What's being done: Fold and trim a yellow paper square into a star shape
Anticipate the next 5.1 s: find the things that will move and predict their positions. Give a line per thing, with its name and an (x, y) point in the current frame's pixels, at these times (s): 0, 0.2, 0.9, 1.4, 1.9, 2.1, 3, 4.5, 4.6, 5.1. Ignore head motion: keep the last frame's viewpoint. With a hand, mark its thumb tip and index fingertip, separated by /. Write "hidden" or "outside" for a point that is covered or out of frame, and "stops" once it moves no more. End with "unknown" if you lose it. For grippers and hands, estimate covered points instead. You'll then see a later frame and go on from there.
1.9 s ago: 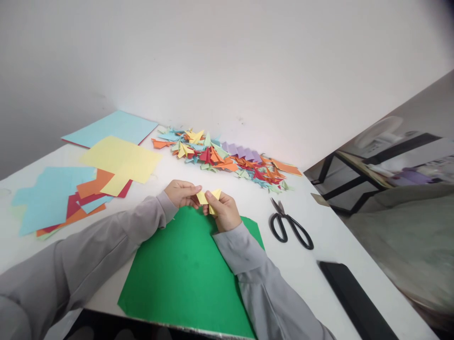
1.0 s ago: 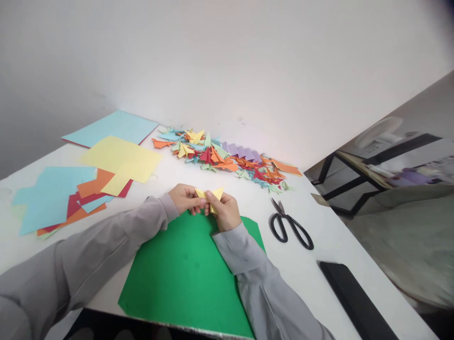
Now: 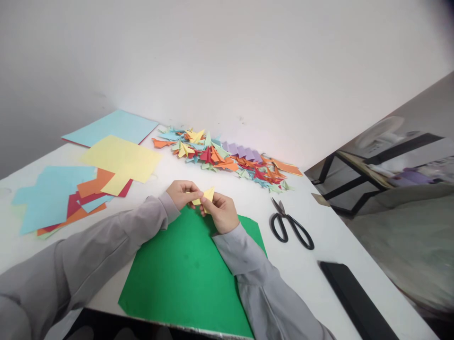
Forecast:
small folded yellow origami paper: (206, 196) (205, 196) (205, 196) (205, 194) (206, 191) (206, 192) (208, 191) (213, 191) stops
right hand: (200, 197)/(200, 202) (199, 198)/(199, 202) (200, 201)/(201, 205) (202, 197)/(202, 202) (207, 192)/(205, 194) (207, 192)/(205, 193) (204, 193)/(203, 198) (207, 191)/(206, 196) (207, 191)/(205, 197) (206, 192)/(206, 201)

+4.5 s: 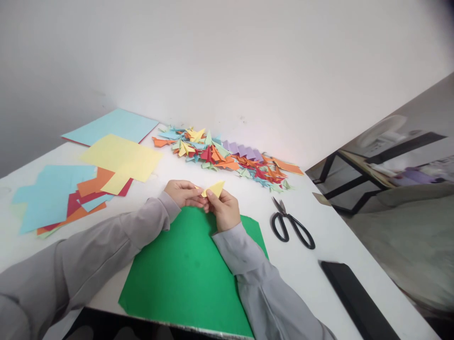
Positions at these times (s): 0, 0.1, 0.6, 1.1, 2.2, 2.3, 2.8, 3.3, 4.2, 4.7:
left hand: (206, 191)/(202, 192) (207, 192)/(202, 193) (210, 199)/(203, 194) (211, 197)/(204, 193) (208, 196)/(201, 185) (208, 196)/(201, 181) (207, 196)/(203, 178) (206, 191)/(200, 178) (209, 193)/(203, 184) (210, 190)/(204, 185)

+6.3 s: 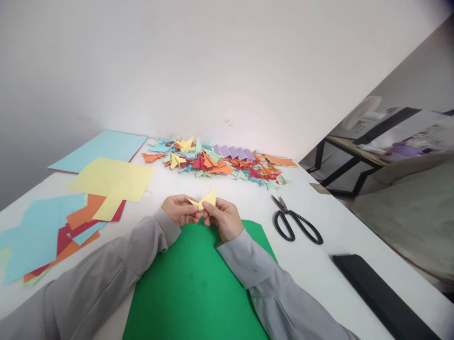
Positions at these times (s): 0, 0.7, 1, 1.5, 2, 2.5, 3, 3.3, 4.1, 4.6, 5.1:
left hand: (201, 209)/(198, 204) (203, 211)/(199, 207) (200, 207)/(202, 211) (204, 213)/(202, 214) (204, 220)/(204, 222) (205, 216)/(203, 221) (206, 215)/(202, 220) (207, 214)/(202, 219) (205, 211)/(201, 212) (207, 209)/(202, 214) (206, 213)/(203, 217)
right hand: (203, 202)/(203, 209) (203, 201)/(204, 208) (203, 201)/(205, 209) (201, 205)/(204, 212) (200, 209)/(204, 215) (199, 209)/(205, 217) (199, 209)/(206, 216) (199, 208)/(206, 216) (202, 203)/(206, 211) (201, 204)/(202, 211) (203, 208)/(205, 219)

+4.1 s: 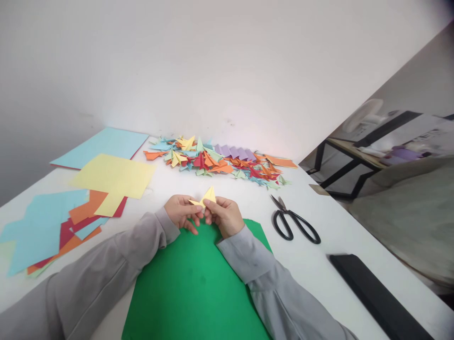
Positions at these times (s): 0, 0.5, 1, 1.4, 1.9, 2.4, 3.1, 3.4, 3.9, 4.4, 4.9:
small folded yellow origami paper: (206, 198) (208, 198) (208, 200) (208, 198) (198, 193) (197, 197) (193, 204) (194, 202) (197, 197) (202, 193) (203, 196)
left hand: (207, 208)/(202, 209) (208, 206)/(203, 212) (207, 210)/(204, 214) (203, 198)/(199, 209) (201, 195)/(197, 200) (203, 204)/(193, 203) (199, 194)/(196, 199) (200, 193)/(197, 199) (194, 189)/(195, 197) (201, 201)/(196, 194) (205, 205)/(197, 201)
right hand: (203, 200)/(207, 209) (202, 202)/(203, 209) (205, 205)/(206, 216) (205, 199)/(202, 210) (204, 200)/(204, 209) (198, 207)/(200, 213) (199, 203)/(200, 216) (200, 201)/(203, 215) (202, 202)/(202, 206) (204, 200)/(205, 200) (202, 203)/(206, 203)

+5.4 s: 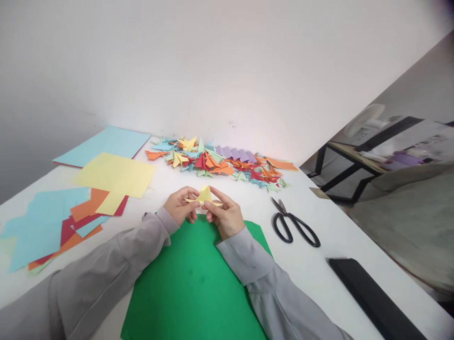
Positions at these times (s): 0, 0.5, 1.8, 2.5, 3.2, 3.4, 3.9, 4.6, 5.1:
small folded yellow origami paper: (205, 196) (202, 205) (203, 205) (203, 202) (196, 193) (194, 193) (189, 192) stops
left hand: (203, 202)/(199, 195) (202, 197)/(197, 200) (201, 202)/(198, 196) (200, 197)/(194, 186) (194, 194)/(188, 186) (196, 195)/(188, 187) (201, 201)/(190, 193) (202, 204)/(194, 199) (202, 205)/(195, 199)
right hand: (205, 203)/(207, 187) (207, 199)/(204, 201) (202, 205)/(208, 211) (206, 198)/(206, 206) (211, 196)/(208, 204) (209, 196)/(206, 204) (202, 201)/(202, 208) stops

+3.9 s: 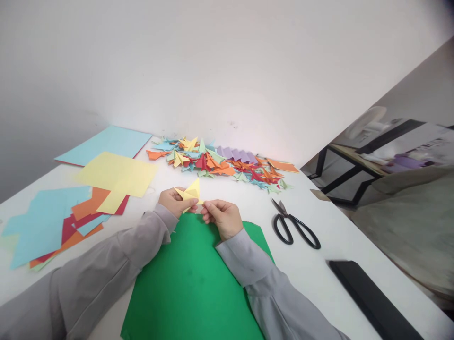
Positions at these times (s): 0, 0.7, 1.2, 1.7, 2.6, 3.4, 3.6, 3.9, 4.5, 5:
small folded yellow origami paper: (190, 193) (188, 194) (188, 194) (189, 196) (189, 195) (192, 201) (198, 212) (199, 204) (194, 203) (198, 201)
left hand: (202, 201)/(191, 194) (203, 204)/(195, 199) (203, 205)/(196, 199) (201, 208)/(195, 202) (204, 207)/(195, 200) (201, 196)/(198, 202) (208, 208)/(200, 214) (206, 206)/(201, 206) (202, 203)/(194, 196) (197, 192)/(197, 198)

